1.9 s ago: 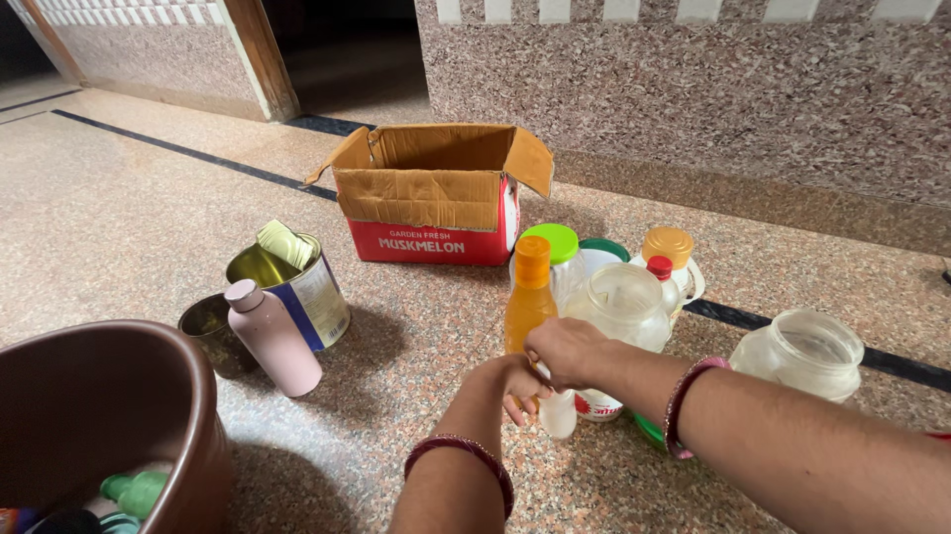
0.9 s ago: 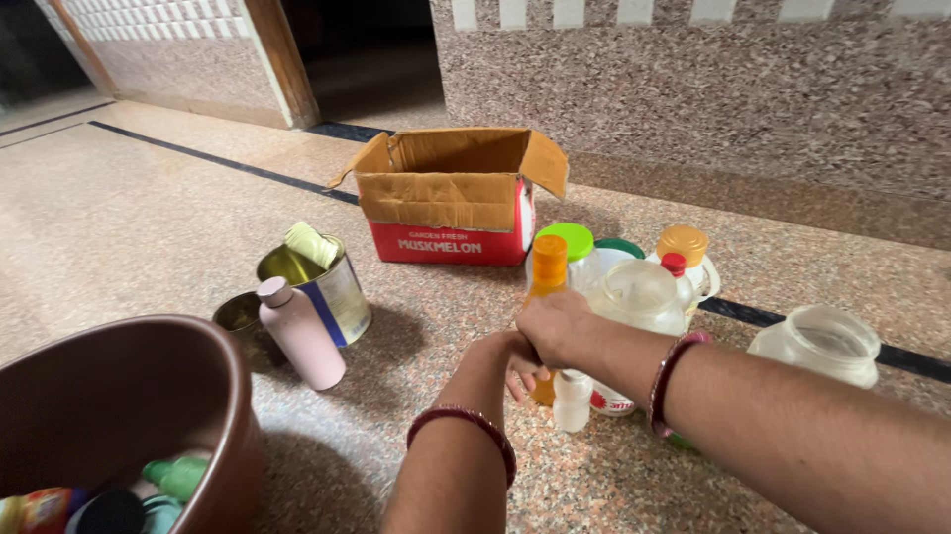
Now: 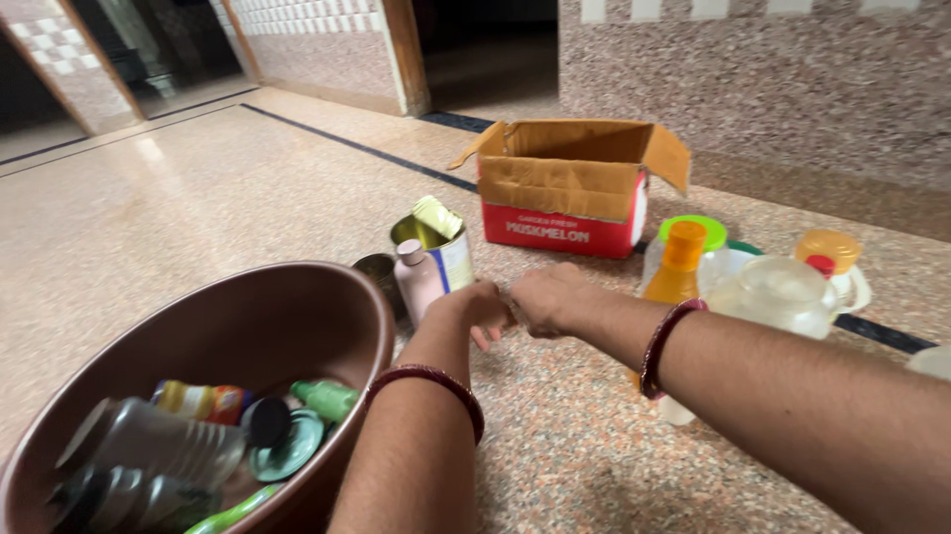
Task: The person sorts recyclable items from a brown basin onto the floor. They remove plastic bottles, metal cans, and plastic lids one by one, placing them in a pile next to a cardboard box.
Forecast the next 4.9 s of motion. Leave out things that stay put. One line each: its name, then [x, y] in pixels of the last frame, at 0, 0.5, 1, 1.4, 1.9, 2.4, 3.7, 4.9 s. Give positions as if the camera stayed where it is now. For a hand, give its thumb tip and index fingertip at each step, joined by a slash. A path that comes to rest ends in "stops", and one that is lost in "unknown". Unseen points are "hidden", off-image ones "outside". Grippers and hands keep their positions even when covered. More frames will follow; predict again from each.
green-labelled bottle with white cap: [235, 512] [235, 512] [235, 512] [235, 512] [235, 512] [282, 514] [344, 362] [466, 347]
left hand: [520, 323]/[504, 322] [383, 325]/[375, 321] [246, 402]/[237, 393] [212, 461]/[193, 443] [221, 501]/[212, 485] [244, 526]/[239, 503] [365, 367]/[361, 359] [495, 348]/[477, 338]
right hand: [541, 320]/[537, 312] [410, 307]/[429, 303] [302, 350]/[322, 329] [265, 415]/[268, 395] [245, 494]/[245, 478] [258, 526]/[267, 500] [352, 293]/[400, 306] [477, 280]/[482, 299]

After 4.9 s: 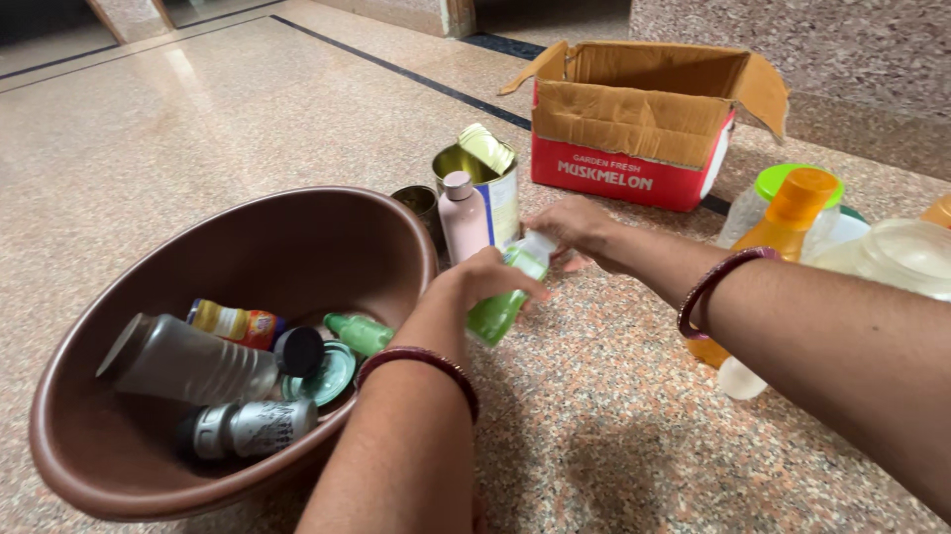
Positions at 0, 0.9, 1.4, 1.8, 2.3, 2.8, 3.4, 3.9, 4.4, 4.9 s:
green-labelled bottle with white cap: [508, 294] [540, 283] [562, 285] [604, 287] [642, 289] [689, 332] [701, 350] [694, 352] [697, 354] [694, 343]
left hand: [544, 298]/[522, 285] [556, 311]/[544, 247] [596, 297]/[574, 266] [627, 302]/[598, 264] [671, 313]/[645, 269] [685, 335]/[669, 294] [695, 336]/[673, 318] [702, 340]/[673, 332] [704, 337]/[674, 328] [697, 332]/[669, 318]
right hand: [527, 220]/[530, 243] [581, 223]/[604, 270] [574, 244]/[591, 254] [618, 257]/[644, 246] [666, 277]/[673, 246] [715, 321]/[684, 288] [714, 320]/[686, 313] [721, 329]/[688, 315] [722, 328]/[691, 312] [720, 333]/[674, 307]

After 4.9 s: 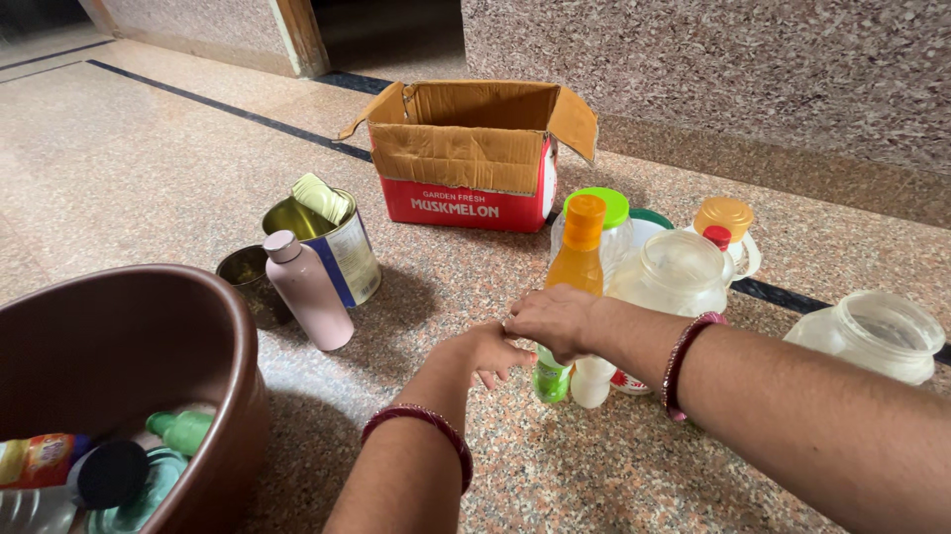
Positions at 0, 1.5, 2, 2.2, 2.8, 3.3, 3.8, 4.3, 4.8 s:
green plastic bottle with green cap: [181, 430] [181, 430] [181, 430] [181, 430] [181, 430] [183, 430] [177, 435] [115, 397] [168, 325]
left hand: [539, 358]/[520, 346] [284, 325]/[279, 320] [174, 377]/[171, 366] [147, 402]/[145, 400] [144, 437]/[152, 431] [195, 438]/[191, 429] [183, 424]/[189, 433] [126, 355]/[125, 376] [169, 285]/[193, 298]
right hand: [559, 355]/[517, 337] [298, 344]/[294, 332] [180, 399]/[169, 376] [148, 425]/[137, 407] [130, 453]/[126, 440] [170, 461]/[174, 402] [143, 473]/[182, 406] [81, 441]/[150, 374] [169, 365]/[179, 327]

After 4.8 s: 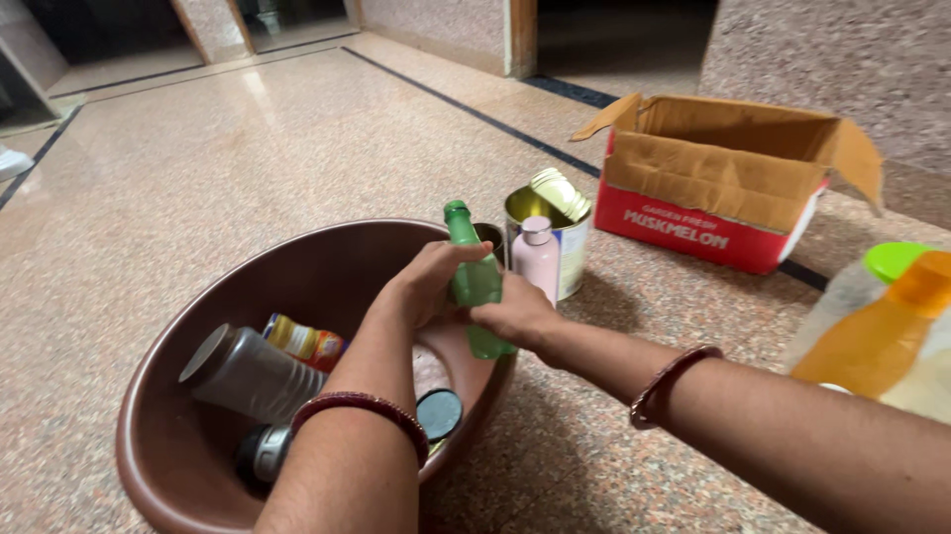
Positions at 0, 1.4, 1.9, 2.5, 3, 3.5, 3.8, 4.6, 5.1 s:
green plastic bottle with green cap: [477, 282] [661, 329] [632, 348] [625, 351] [623, 355] [600, 342] [629, 329] [757, 359] [743, 326]
left hand: [486, 249]/[490, 263] [684, 315]/[643, 295] [659, 340]/[616, 306] [651, 337]/[614, 324] [636, 367]/[603, 344] [608, 360]/[583, 338] [639, 346]/[613, 313] [755, 372]/[744, 344] [744, 357]/[735, 333]
right hand: [476, 316]/[476, 285] [650, 367]/[649, 340] [651, 326]/[643, 323] [635, 312]/[630, 326] [620, 320]/[626, 323] [592, 299]/[596, 290] [616, 295]/[631, 271] [761, 329]/[769, 308] [761, 298]/[774, 284]

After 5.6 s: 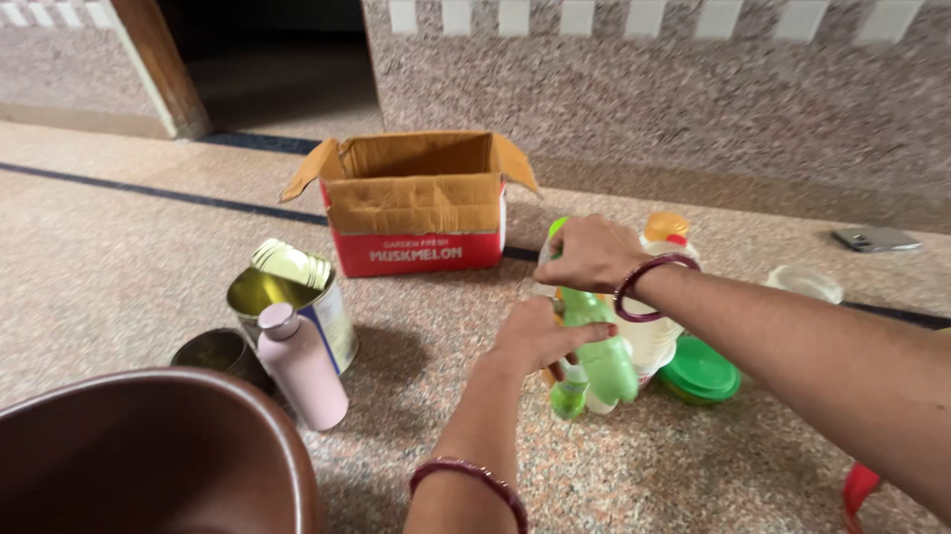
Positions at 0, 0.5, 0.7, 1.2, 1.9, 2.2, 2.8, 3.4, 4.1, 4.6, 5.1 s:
green plastic bottle with green cap: [597, 341] [676, 354] [682, 356] [742, 379] [726, 369] [716, 377] [712, 380] [715, 367] stops
left hand: [611, 337]/[577, 343] [654, 348]/[642, 328] [669, 356]/[646, 338] [716, 384]/[701, 360] [708, 382]/[680, 361] [709, 388]/[693, 366] [706, 386]/[688, 366] [706, 370]/[678, 353] [598, 366]/[584, 344] [498, 398]/[502, 375] [466, 356]/[460, 360]
right hand: [547, 278]/[558, 261] [659, 316]/[671, 293] [684, 331]/[694, 307] [729, 354]/[725, 321] [718, 353]/[717, 318] [707, 359]/[707, 328] [708, 363]/[705, 322] [733, 362]/[732, 344] [629, 365]/[628, 356] [537, 362]/[541, 363] [475, 346]/[486, 354]

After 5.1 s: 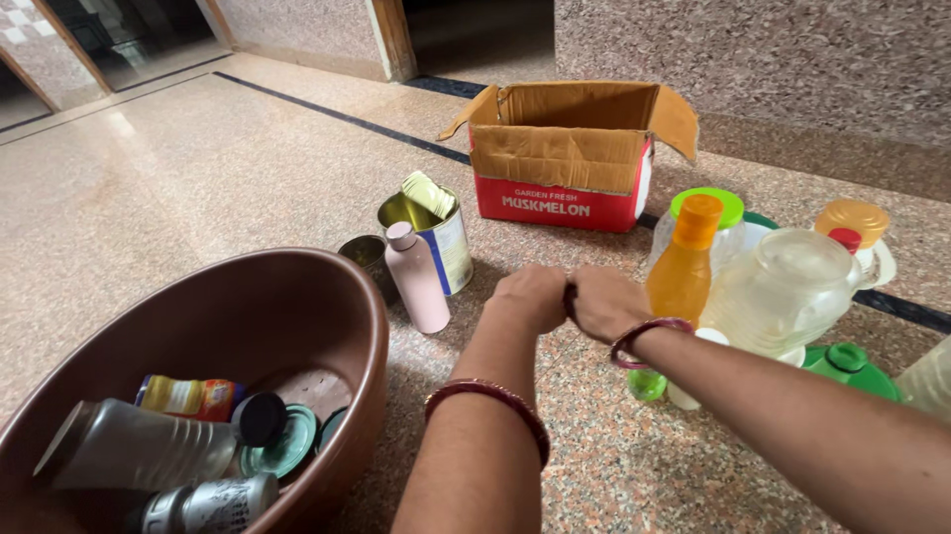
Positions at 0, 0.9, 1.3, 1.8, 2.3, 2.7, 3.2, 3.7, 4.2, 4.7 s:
dark round lid: [333, 430] [333, 430] [333, 430] [333, 430] [333, 430] [335, 432] [337, 434] [328, 383] [321, 322] [365, 294]
left hand: [558, 298]/[553, 301] [387, 317]/[390, 315] [300, 346]/[315, 343] [280, 415]/[295, 376] [299, 460]/[306, 397] [318, 468]/[320, 394] [332, 463]/[330, 396] [314, 384]/[321, 370] [310, 298]/[312, 293] [361, 273]/[372, 279]
right hand: [569, 291]/[581, 303] [400, 294]/[399, 292] [319, 328]/[320, 335] [313, 387]/[315, 379] [344, 429]/[334, 409] [349, 440]/[345, 414] [362, 437]/[337, 396] [334, 370]/[325, 360] [345, 309]/[338, 283] [393, 307]/[361, 282]

